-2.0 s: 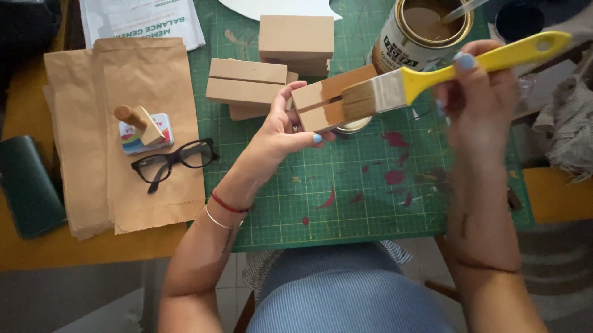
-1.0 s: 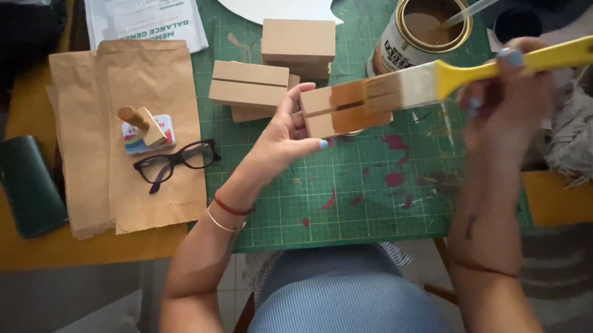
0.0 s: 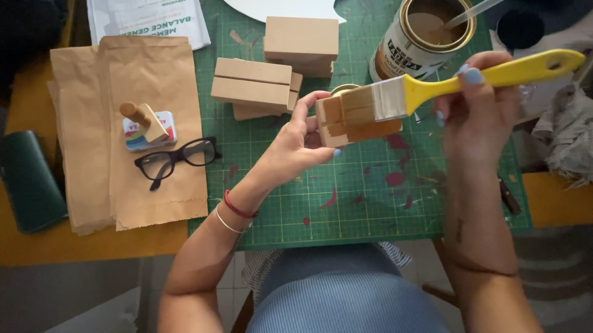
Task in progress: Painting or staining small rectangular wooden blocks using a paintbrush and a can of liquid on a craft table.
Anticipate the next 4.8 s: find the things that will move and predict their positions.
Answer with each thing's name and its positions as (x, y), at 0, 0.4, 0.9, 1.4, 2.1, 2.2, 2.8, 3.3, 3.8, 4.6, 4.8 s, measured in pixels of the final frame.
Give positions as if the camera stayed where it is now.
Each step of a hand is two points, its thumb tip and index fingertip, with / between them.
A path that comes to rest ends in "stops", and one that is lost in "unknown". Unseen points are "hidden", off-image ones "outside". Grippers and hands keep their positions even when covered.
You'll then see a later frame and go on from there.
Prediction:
yellow-handled paintbrush: (448, 87) (442, 90) (428, 95) (491, 73) (428, 105) (431, 105) (427, 114) (449, 112) (483, 104) (478, 93) (457, 99)
grooved wooden block: (359, 117) (359, 118) (361, 118) (356, 113) (363, 134) (363, 133) (363, 134) (360, 131) (353, 119) (341, 87) (342, 87)
left hand: (335, 152)/(332, 97) (335, 152)/(333, 99) (337, 153)/(334, 99) (331, 148)/(327, 92) (332, 160)/(339, 103) (332, 159)/(338, 102) (332, 158)/(338, 104) (330, 156)/(335, 100) (329, 151)/(325, 92) (328, 139)/(307, 82) (331, 139)/(311, 87)
right hand: (461, 71)/(466, 71) (454, 76)/(457, 77) (447, 81)/(446, 82) (519, 60)/(528, 59) (451, 111)/(430, 104) (452, 111)/(433, 102) (450, 121)/(428, 117) (465, 120)/(443, 114) (503, 110)/(484, 105) (479, 93)/(478, 92) (452, 98)/(454, 99)

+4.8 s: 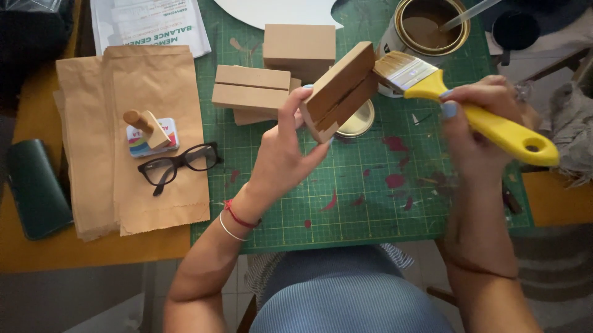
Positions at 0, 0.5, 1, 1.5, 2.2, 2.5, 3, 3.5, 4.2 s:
yellow-handled paintbrush: (454, 102) (417, 131) (444, 113) (475, 77) (461, 99) (438, 116) (438, 107) (385, 158) (442, 122)
right hand: (449, 101)/(451, 101) (404, 130)/(407, 127) (448, 108)/(441, 115) (482, 66)/(478, 71) (458, 92)/(458, 97) (435, 111)/(432, 113) (434, 104)/(436, 104) (373, 160)/(372, 157) (446, 117)/(442, 124)

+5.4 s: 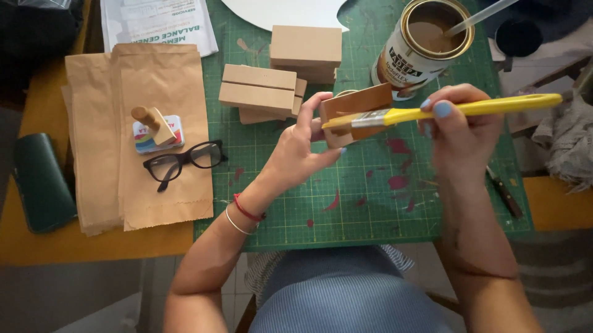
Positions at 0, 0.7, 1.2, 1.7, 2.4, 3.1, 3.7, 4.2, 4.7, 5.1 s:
yellow-handled paintbrush: (434, 112) (432, 115) (436, 120) (438, 123) (484, 83) (451, 93) (433, 108) (433, 110) (436, 105) (440, 103)
right hand: (438, 101)/(430, 106) (434, 104)/(426, 110) (431, 110)/(427, 115) (438, 112)/(433, 118) (504, 81)/(512, 79) (457, 87)/(468, 80) (444, 99)/(446, 95) (445, 101)/(449, 97) (449, 96)/(451, 91) (450, 93)/(451, 92)

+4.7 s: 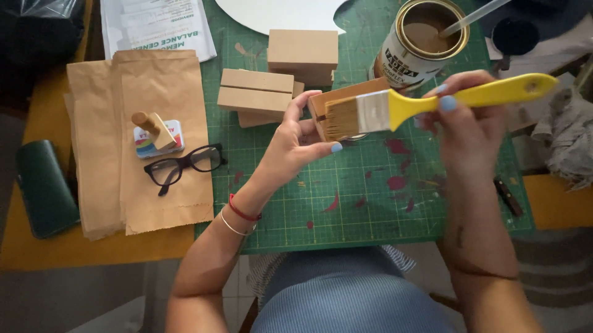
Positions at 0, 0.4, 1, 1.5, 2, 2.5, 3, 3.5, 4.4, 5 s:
yellow-handled paintbrush: (433, 105) (437, 102) (427, 106) (437, 104) (505, 84) (485, 83) (499, 79) (518, 74) (507, 75) (406, 116)
grooved wooden block: (352, 108) (351, 104) (355, 111) (354, 110) (350, 108) (357, 119) (356, 116) (352, 104) (346, 117) (329, 113)
left hand: (337, 148)/(320, 94) (334, 148)/(320, 92) (335, 152)/(324, 95) (332, 150)/(322, 94) (324, 148)/(315, 89) (326, 154)/(326, 95) (325, 152)/(324, 92) (315, 145)/(315, 87) (314, 151)/(318, 99) (301, 150)/(298, 103)
right hand: (446, 95)/(447, 90) (447, 92)/(448, 91) (437, 96)/(436, 95) (450, 95)/(453, 91) (525, 78)/(539, 66) (494, 75)/(502, 66) (513, 72)/(522, 64) (552, 65)/(539, 62) (537, 66)/(530, 63) (413, 116)/(412, 108)

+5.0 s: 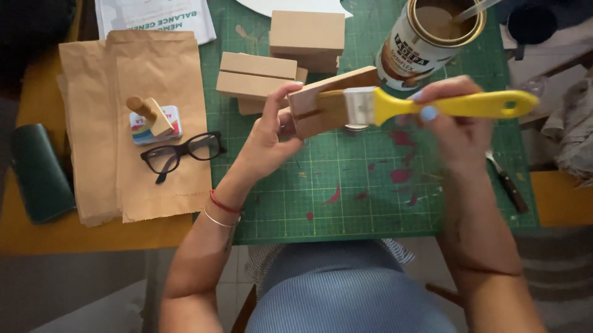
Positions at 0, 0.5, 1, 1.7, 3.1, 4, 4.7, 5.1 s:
yellow-handled paintbrush: (417, 106) (432, 112) (418, 123) (489, 94) (544, 6) (545, 31) (523, 50) (523, 57)
grooved wooden block: (335, 102) (341, 109) (345, 115) (342, 109) stops
left hand: (304, 140)/(303, 89) (310, 142)/(310, 94) (314, 148)/(317, 99) (310, 147)/(309, 92) (307, 122)/(308, 100) (311, 125)/(308, 101) (308, 125)/(308, 96) (310, 126)/(306, 96)
right hand: (425, 106)/(424, 97) (441, 97)/(447, 102) (427, 118)/(426, 115) (505, 80)/(508, 83) outside/(546, 4) (555, 31)/(561, 26) (525, 61)/(534, 54) (527, 61)/(535, 57)

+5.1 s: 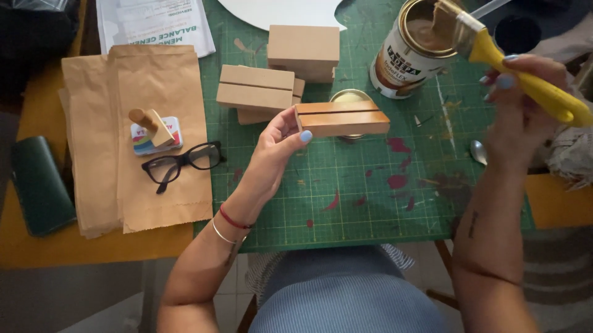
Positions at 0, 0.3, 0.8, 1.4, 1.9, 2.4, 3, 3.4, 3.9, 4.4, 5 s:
yellow-handled paintbrush: (508, 67) (519, 65) (527, 70) (524, 75) (535, 64) (467, 104) (480, 98) (491, 91) (463, 96) (462, 98) (475, 94)
grooved wooden block: (342, 118) (344, 122) (342, 119) (342, 117) (338, 113) (333, 111) (333, 111) (333, 113) (326, 115) (321, 114) (311, 109)
left hand: (307, 135)/(303, 106) (309, 133)/(306, 110) (305, 129)/(306, 111) (305, 130)/(305, 110) (305, 130)/(302, 113) (299, 125)/(300, 114) (295, 122)/(300, 113) (286, 118)/(309, 114) (275, 116)/(315, 118) (269, 114)/(313, 121) (257, 111)/(306, 116)
right hand: (512, 71)/(519, 67) (516, 71)/(522, 68) (524, 81)/(530, 73) (527, 76)/(531, 70) (562, 69)/(560, 67) (487, 99)/(489, 97) (495, 89)/(504, 91) (514, 83)/(507, 82) (492, 90)/(481, 88) (491, 97)/(483, 91) (520, 103)/(503, 92)

